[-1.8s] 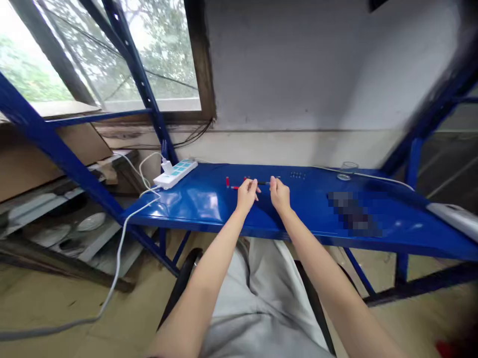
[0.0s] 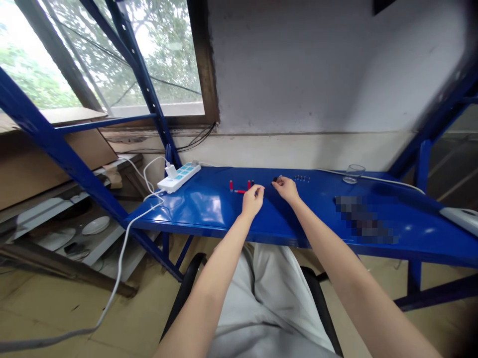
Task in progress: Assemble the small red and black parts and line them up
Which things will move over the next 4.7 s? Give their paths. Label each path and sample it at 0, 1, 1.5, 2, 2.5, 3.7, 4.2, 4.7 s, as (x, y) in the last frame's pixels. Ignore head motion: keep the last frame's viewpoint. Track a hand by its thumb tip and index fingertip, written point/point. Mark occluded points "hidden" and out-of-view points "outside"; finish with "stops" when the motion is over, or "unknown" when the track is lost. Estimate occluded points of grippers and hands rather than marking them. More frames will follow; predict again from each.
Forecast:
small black part: (252, 183) (252, 183) (252, 183) (252, 183) (254, 186) (261, 189) (266, 188) (267, 187)
left hand: (263, 189)/(266, 189) (263, 191)/(266, 193) (246, 184)/(250, 187) (242, 183)/(247, 186) (242, 182)/(247, 186) (264, 190)/(265, 186) stops
right hand: (273, 183)/(275, 185) (280, 185)/(281, 186) (282, 189)/(283, 187) (255, 194)/(255, 187) (253, 192)/(252, 186) (269, 187)/(262, 183) (276, 181)/(271, 187) (276, 181)/(272, 192)

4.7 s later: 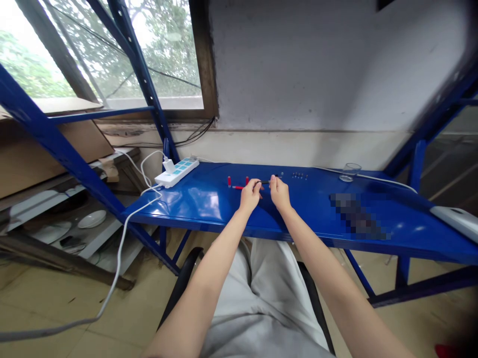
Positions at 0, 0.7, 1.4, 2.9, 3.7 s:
right hand: (273, 177)/(269, 188) (272, 178)/(269, 189) (270, 178)/(268, 188) (266, 180)/(263, 185) (265, 182)/(262, 183)

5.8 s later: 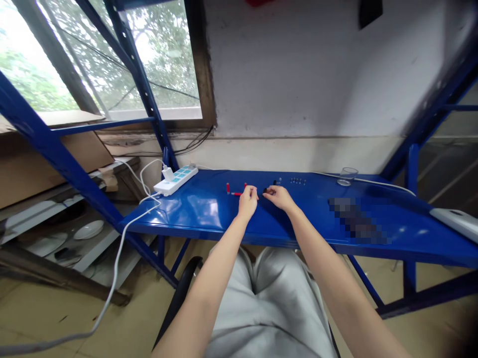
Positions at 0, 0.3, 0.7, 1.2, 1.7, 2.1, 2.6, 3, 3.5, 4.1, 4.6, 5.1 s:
small black part: (265, 190) (276, 183) stops
small red part: (246, 185) (246, 185) (246, 185) (246, 185) (246, 185) (246, 185) (245, 187) (244, 186) (258, 190) (257, 187) (255, 188) (249, 187)
right hand: (264, 194)/(267, 196) (277, 189)/(279, 190) (275, 189)/(277, 190) (278, 191)/(280, 191) (279, 193)/(283, 193) (270, 188)/(272, 193) (266, 192)/(268, 198) (263, 192)/(264, 198) (264, 188)/(261, 195) (263, 190)/(260, 188) (262, 194)/(261, 193) (278, 194)/(281, 193)

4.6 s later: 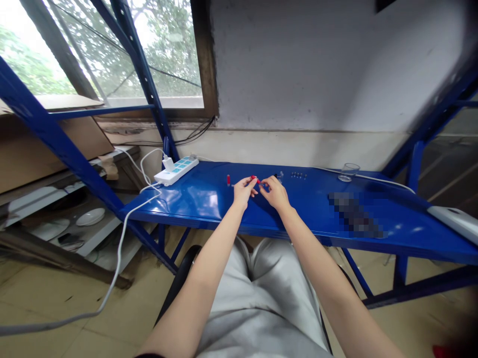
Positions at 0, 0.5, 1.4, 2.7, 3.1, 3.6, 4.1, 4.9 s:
small red part: (255, 180) (249, 179) (252, 180) (272, 182) stops
small red part: (237, 186) (237, 186) (237, 186) (237, 186) (237, 186) (237, 186) (243, 187) (256, 180)
left hand: (257, 178)/(256, 178) (253, 178)/(252, 178) (257, 181)/(255, 180) (275, 184)/(274, 184) (277, 186)/(275, 187) (273, 186)/(269, 183) (239, 188)/(243, 185) (254, 178)/(251, 178)
right hand: (262, 186)/(261, 185) (278, 187)/(281, 187) (281, 188)/(281, 188) (286, 190)/(285, 190) (287, 189)/(285, 190) (286, 189)/(285, 189) (276, 182)/(277, 187) (265, 187)/(267, 188)

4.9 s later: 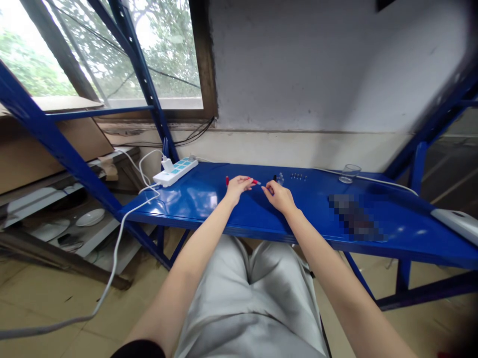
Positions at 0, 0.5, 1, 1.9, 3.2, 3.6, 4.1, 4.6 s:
small red part: (255, 182) (258, 188) (258, 186) (243, 180) (272, 187) stops
left hand: (253, 180)/(250, 179) (258, 189)/(256, 187) (255, 185)/(252, 185) (246, 180)/(245, 180) (275, 190)/(273, 190) (275, 192)/(272, 193) (253, 167)/(252, 164) (233, 177)/(230, 178)
right hand: (264, 188)/(266, 189) (263, 188)/(262, 191) (263, 188)/(263, 189) (265, 194)/(267, 194) (281, 193)/(282, 194) (281, 193)/(282, 193) (280, 190)/(285, 191) (289, 180)/(290, 181)

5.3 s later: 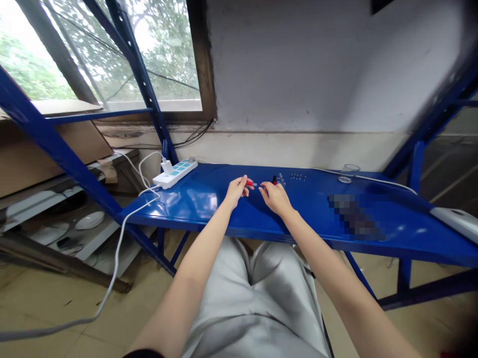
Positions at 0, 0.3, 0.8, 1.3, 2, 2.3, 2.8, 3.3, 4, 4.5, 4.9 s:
small red part: (249, 184) (253, 188) (251, 186) (251, 186) (270, 190) (272, 191) (275, 192) (268, 187) (275, 186) (274, 186) (268, 185)
left hand: (247, 175)/(251, 183) (252, 180)/(255, 188) (248, 178)/(253, 186) (255, 184)/(256, 185) (277, 193)/(274, 193) (277, 195)/(273, 197) (277, 195)/(278, 187) (269, 186)/(269, 186) (275, 188)/(277, 185) (274, 187)/(274, 188) (273, 190)/(271, 191)
right hand: (260, 188)/(260, 186) (258, 191)/(258, 194) (260, 190)/(258, 189) (260, 190)/(258, 188) (282, 194)/(282, 195) (282, 195)/(284, 199) (283, 196)/(285, 198) (280, 196)/(280, 198) (275, 196)/(276, 197) (273, 192)/(274, 195) (274, 191)/(273, 191)

